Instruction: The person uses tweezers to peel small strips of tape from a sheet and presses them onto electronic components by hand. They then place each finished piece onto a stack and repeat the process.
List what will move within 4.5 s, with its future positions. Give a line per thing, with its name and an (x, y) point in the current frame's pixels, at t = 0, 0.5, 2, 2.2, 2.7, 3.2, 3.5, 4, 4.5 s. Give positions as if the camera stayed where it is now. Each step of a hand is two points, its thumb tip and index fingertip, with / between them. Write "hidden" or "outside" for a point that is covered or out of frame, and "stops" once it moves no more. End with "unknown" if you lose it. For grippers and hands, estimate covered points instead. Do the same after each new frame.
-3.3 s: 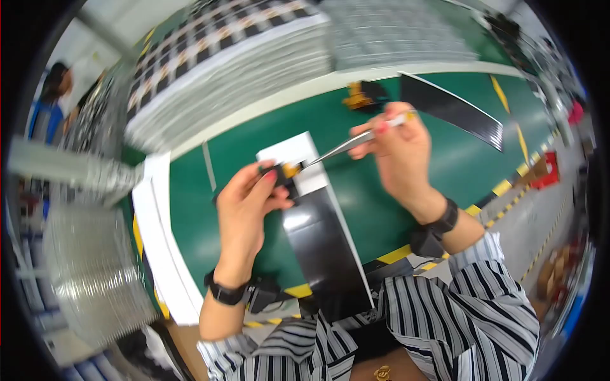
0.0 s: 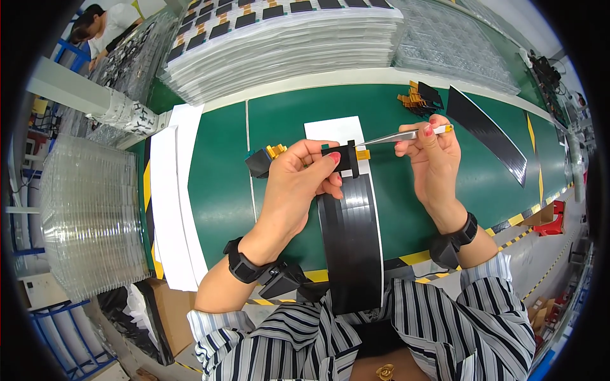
metal tweezers: (405, 136) (470, 170) (436, 168) (433, 164) (422, 148) (412, 135) (392, 130) (409, 139) (426, 135)
black component with orange flex cable: hidden (347, 148) (403, 162) (456, 134) (468, 142) hidden hidden hidden hidden
small black tape strip: (354, 159) (353, 141) hidden hidden hidden hidden hidden hidden hidden
small black tape strip: hidden hidden hidden hidden hidden hidden (352, 157) (364, 163) (383, 162)
right hand: (430, 126)/(428, 120) (453, 153)/(453, 140) (422, 155)/(422, 149) (459, 131)/(458, 121) (466, 150)/(471, 133) (407, 128)/(397, 134) (395, 120)/(384, 124) (425, 124)/(409, 126) (449, 121)/(434, 111)

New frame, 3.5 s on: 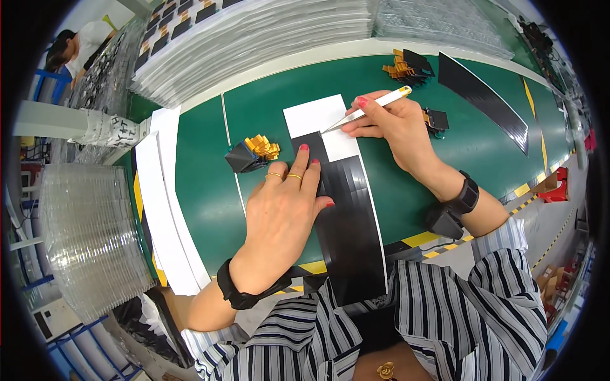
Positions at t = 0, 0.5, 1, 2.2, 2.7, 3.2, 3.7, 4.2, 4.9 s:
metal tweezers: (367, 110) (387, 118) (406, 112) (401, 116) (401, 114) (412, 158) (416, 156) (405, 169) (468, 110)
black component with orange flex cable: hidden hidden (263, 159) (321, 150) (322, 149) (346, 143) (361, 146) (360, 156) (459, 113)
small black tape strip: (322, 147) (334, 154) (352, 152) (337, 152) (338, 148) (345, 135) hidden hidden hidden
left hand: (323, 202)/(311, 167) (251, 171)/(233, 148) (252, 166)/(245, 150) (318, 153)/(320, 136) (321, 154)/(323, 137) (339, 153)/(327, 147) (350, 156)/(342, 145) (345, 159)/(342, 146) (381, 158)/(379, 131)
right hand: (368, 97)/(357, 103) (405, 98)/(385, 103) (434, 92)/(414, 81) (425, 104)/(419, 98) (426, 100)/(419, 91) (378, 148)/(376, 134) (380, 148)/(380, 139) (381, 155)/(382, 148) (462, 116)/(466, 102)

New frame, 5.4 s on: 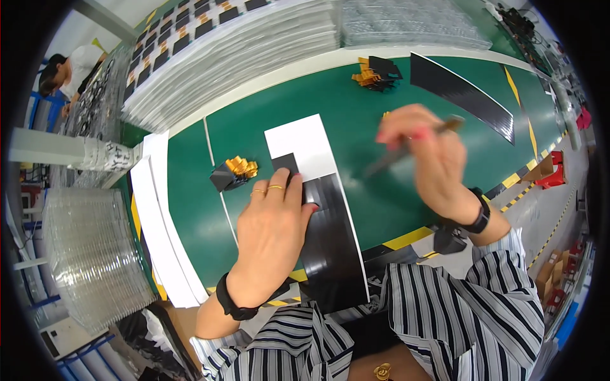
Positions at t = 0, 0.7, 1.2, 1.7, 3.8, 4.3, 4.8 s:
metal tweezers: (412, 147) (322, 145) (324, 137) (326, 123) (343, 137) (344, 132) (346, 127)
small black tape strip: hidden (274, 179) (276, 169) (276, 159) (290, 179) (293, 175) (295, 171)
left hand: (308, 205)/(301, 181) (282, 225)/(268, 196) (284, 223)/(280, 199) (276, 223)/(271, 198) unknown
right hand: (402, 133)/(398, 123) (330, 127)/(315, 133) (326, 124)/(313, 128) (340, 107)/(322, 112) (362, 119)/(358, 114) unknown

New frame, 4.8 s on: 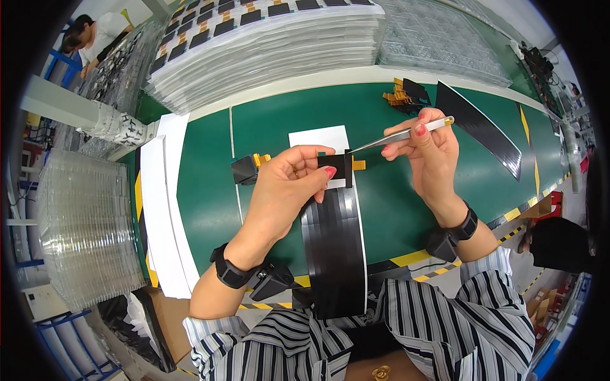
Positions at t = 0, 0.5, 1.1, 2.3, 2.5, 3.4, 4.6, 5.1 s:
metal tweezers: (402, 136) (425, 180) (415, 161) (460, 135) (492, 153) (383, 153) (417, 156) (400, 138)
black component with orange flex cable: (335, 167) (335, 155) (365, 154) (444, 140) (444, 140) hidden hidden hidden
black component with orange flex cable: hidden hidden hidden hidden hidden (251, 172) (324, 146) (326, 163)
small black tape strip: (349, 169) (340, 146) (367, 151) hidden hidden hidden hidden hidden
small black tape strip: hidden hidden hidden hidden hidden (327, 186) (351, 189) (341, 171)
left hand: (332, 171)/(334, 154) (335, 165)/(328, 158) (353, 166)/(344, 160) (364, 160)/(367, 141) (356, 182)/(355, 162) (248, 183)/(241, 165) (321, 151)/(322, 134) (323, 167)/(323, 152)
right hand: (423, 123)/(417, 120) (400, 166)/(393, 155) (384, 159)/(382, 150) (458, 136)/(453, 130) (467, 138)/(461, 131) (401, 132)/(379, 135) (438, 144)/(438, 134) (419, 128)/(420, 122)

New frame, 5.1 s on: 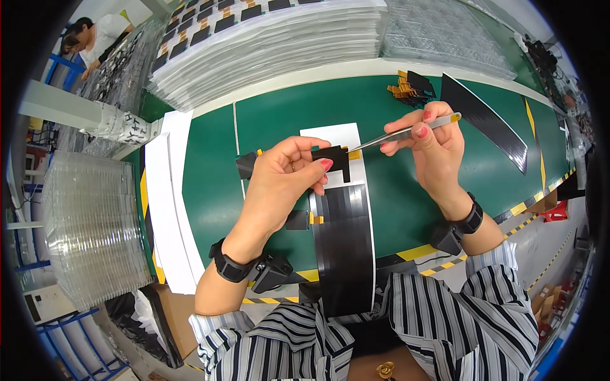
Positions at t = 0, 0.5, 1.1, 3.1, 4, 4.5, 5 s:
metal tweezers: (405, 132) (405, 131) (407, 171) (430, 156) (381, 139) (369, 151) (423, 139)
black component with orange flex cable: (331, 158) (333, 162) (349, 154) hidden hidden hidden hidden
black component with orange flex cable: (299, 220) (299, 220) (299, 220) (325, 206) hidden hidden (322, 146)
small black tape strip: (346, 166) (347, 164) (350, 147) hidden hidden hidden hidden
small black tape strip: hidden hidden hidden hidden hidden (318, 183) (360, 170)
left hand: (328, 162)/(328, 147) (330, 167)/(332, 152) (344, 163)/(335, 157) (327, 216)/(327, 192) (316, 215)/(304, 201) (314, 217)/(312, 193) (321, 154)/(323, 131)
right hand: (423, 122)/(425, 116) (421, 120)/(421, 113) (376, 164)/(373, 149) (437, 145)/(428, 145) (395, 122)/(378, 128) (375, 136)/(360, 138) (448, 126)/(441, 118)

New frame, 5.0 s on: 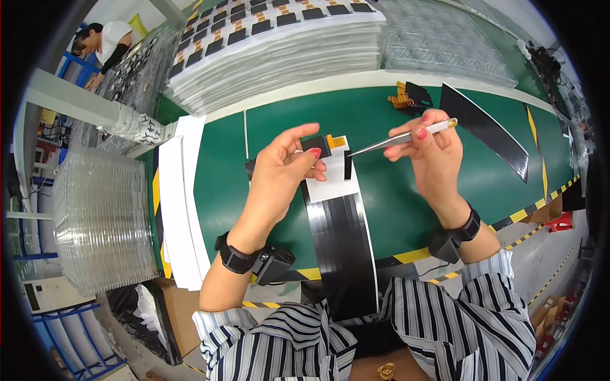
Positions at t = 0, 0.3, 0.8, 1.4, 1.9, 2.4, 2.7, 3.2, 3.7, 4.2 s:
metal tweezers: (402, 139) (393, 139) (381, 136) (388, 136) (394, 137) (391, 164) (390, 171) (385, 168) (462, 125) (453, 148)
black component with orange flex cable: (318, 147) (319, 146) (319, 156) (321, 158) (333, 165) (341, 153) (351, 162) (350, 163) (438, 133) (436, 138)
small black tape strip: (348, 166) (339, 164) (332, 162) (338, 163) (343, 164) (344, 148) (351, 160) hidden hidden hidden
left hand: (317, 153)/(319, 134) (314, 150)/(316, 133) (317, 161)/(319, 147) (320, 163)/(321, 149) (327, 169)/(329, 155) (338, 162)/(329, 158) (349, 171)/(339, 163) (335, 169)/(333, 158) (360, 168)/(359, 148) (361, 163)/(361, 147)
right hand: (423, 127)/(418, 121) (409, 127)/(407, 123) (396, 126)/(394, 122) unknown

